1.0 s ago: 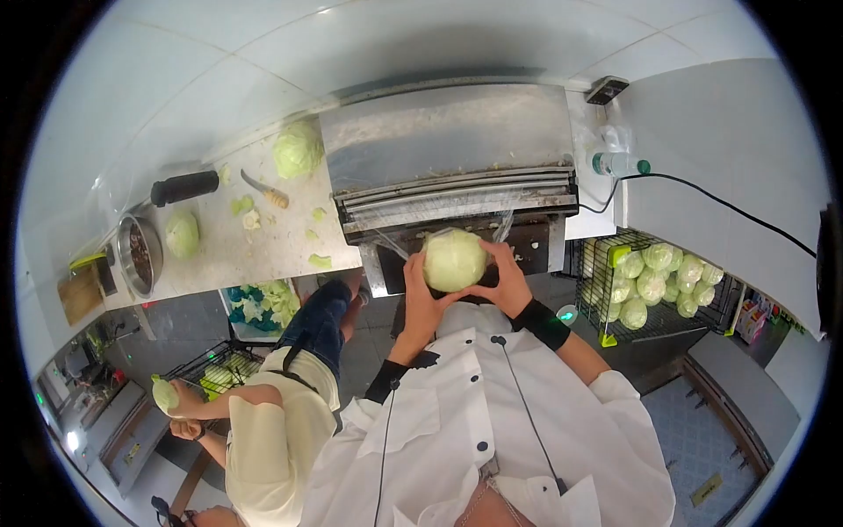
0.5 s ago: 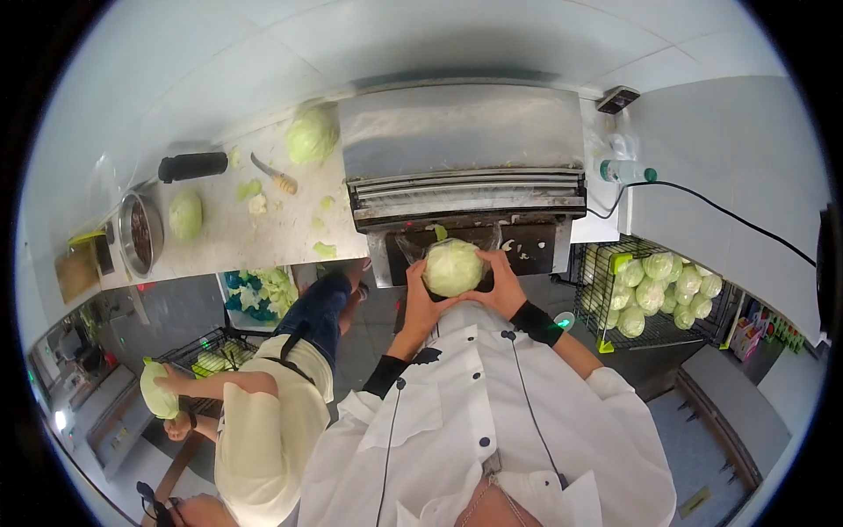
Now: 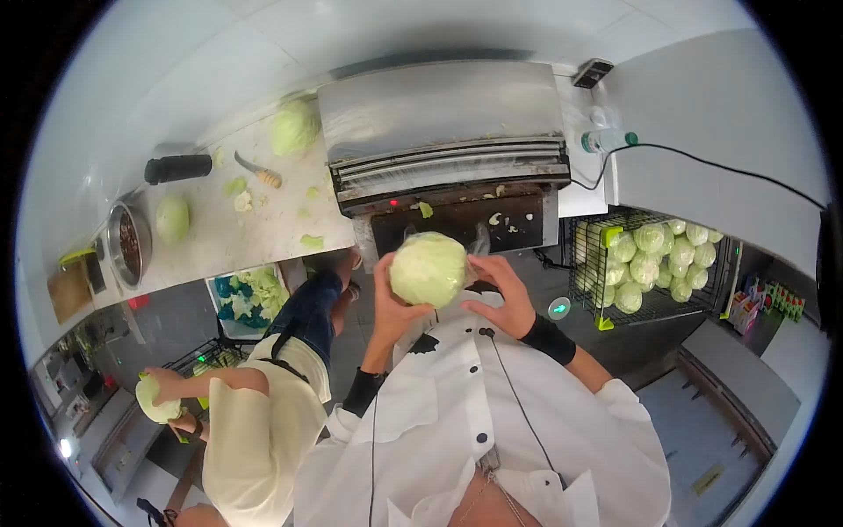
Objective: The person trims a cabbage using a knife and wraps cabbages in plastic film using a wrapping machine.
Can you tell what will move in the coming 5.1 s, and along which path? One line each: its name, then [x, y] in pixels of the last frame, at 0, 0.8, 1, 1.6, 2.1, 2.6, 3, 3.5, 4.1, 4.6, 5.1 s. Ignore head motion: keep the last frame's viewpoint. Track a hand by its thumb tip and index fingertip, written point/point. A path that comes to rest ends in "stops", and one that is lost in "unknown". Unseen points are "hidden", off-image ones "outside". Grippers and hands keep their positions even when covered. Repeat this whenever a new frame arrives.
pale green cabbage in plastic film: [428, 270] [522, 328] [540, 337] [558, 351] [597, 311] [573, 289] [588, 302] [601, 320] [598, 328] [594, 327] [587, 308]
left hand: [437, 308]/[395, 253] [481, 348]/[499, 291] [517, 333]/[536, 298] [556, 332]/[557, 292] [580, 313]/[570, 260] [571, 288]/[567, 253] [580, 286]/[574, 255] [591, 305]/[593, 275] [593, 336]/[587, 275] [596, 338]/[594, 279] [575, 317]/[569, 265]
right hand: [466, 305]/[473, 257] [571, 327]/[576, 324] [579, 339]/[591, 334] [620, 380]/[642, 364] [624, 320]/[621, 271] [613, 334]/[635, 308] [614, 324]/[620, 322] [620, 316]/[625, 308] [616, 322]/[624, 311] [613, 316]/[611, 278] [616, 300]/[605, 268]

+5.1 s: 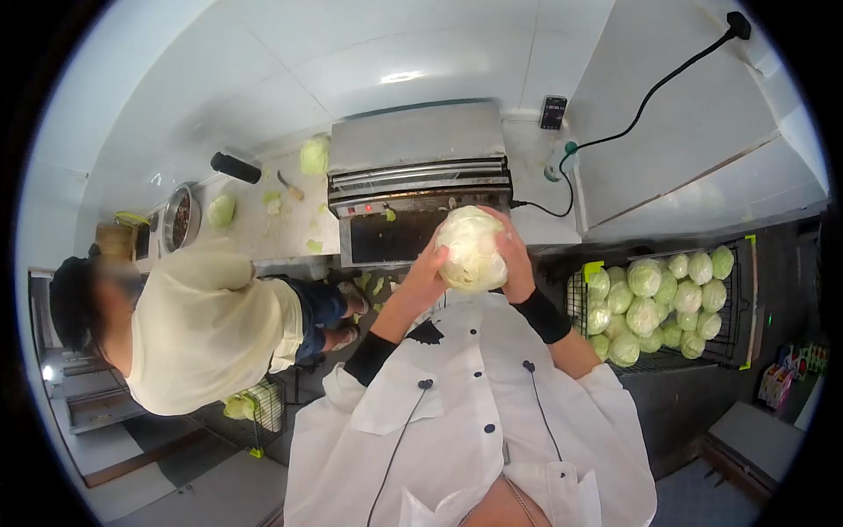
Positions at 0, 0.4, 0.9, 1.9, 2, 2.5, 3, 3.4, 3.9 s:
pale green cabbage in plastic film: [472, 249] [453, 227] [454, 232] [472, 240] [474, 240] [474, 238] [516, 219] [504, 202] [513, 219]
left hand: [445, 243]/[459, 216] [454, 242]/[427, 198] [459, 252]/[427, 200] [463, 249]/[448, 204] [467, 249]/[450, 204] [484, 260]/[456, 190] [498, 240]/[468, 172] [519, 252]/[468, 151] [453, 193]/[478, 164]
right hand: [494, 233]/[483, 208] [477, 257]/[483, 236] [486, 248]/[493, 239] [497, 232]/[504, 199] [490, 233]/[498, 189] [509, 221]/[495, 189] [572, 213]/[543, 170] [578, 198]/[554, 156] [567, 203]/[541, 165]

